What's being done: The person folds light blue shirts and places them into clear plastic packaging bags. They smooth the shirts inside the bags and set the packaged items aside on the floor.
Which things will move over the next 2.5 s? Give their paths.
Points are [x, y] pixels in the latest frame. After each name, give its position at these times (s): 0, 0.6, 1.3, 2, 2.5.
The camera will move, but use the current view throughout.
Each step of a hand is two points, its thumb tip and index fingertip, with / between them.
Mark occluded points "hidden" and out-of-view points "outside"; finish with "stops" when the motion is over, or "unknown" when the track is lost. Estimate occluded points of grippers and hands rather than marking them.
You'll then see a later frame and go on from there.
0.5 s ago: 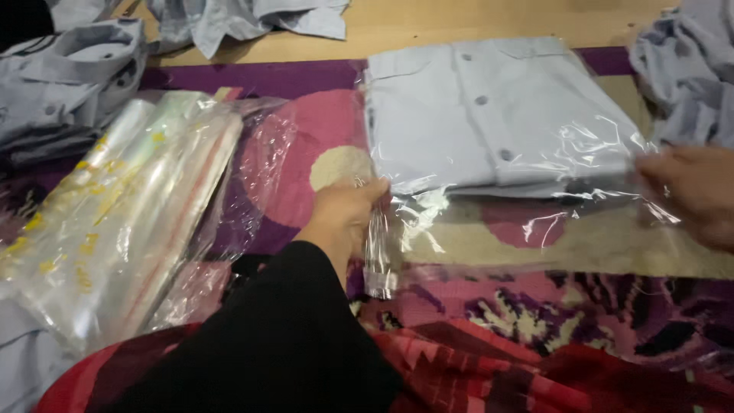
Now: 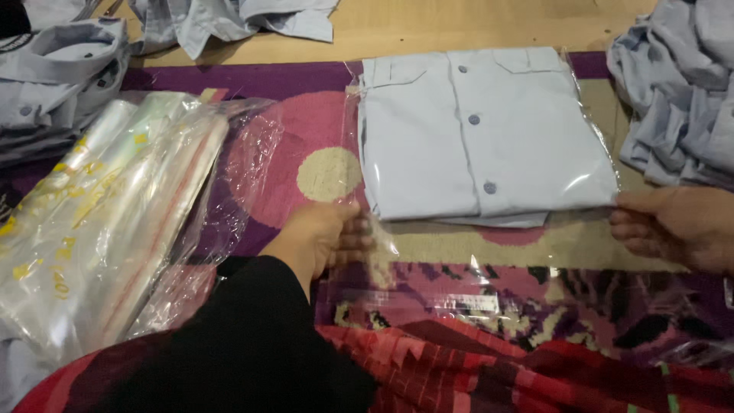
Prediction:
left hand: [361, 201]/[366, 216] [351, 211]/[356, 216] [378, 216]/[394, 178] [336, 211]/[318, 191] [361, 217]/[362, 222]
right hand: [615, 195]/[616, 213] [627, 189]/[629, 204] [636, 199]/[632, 208] [629, 203]/[649, 226] [635, 229]/[601, 193]

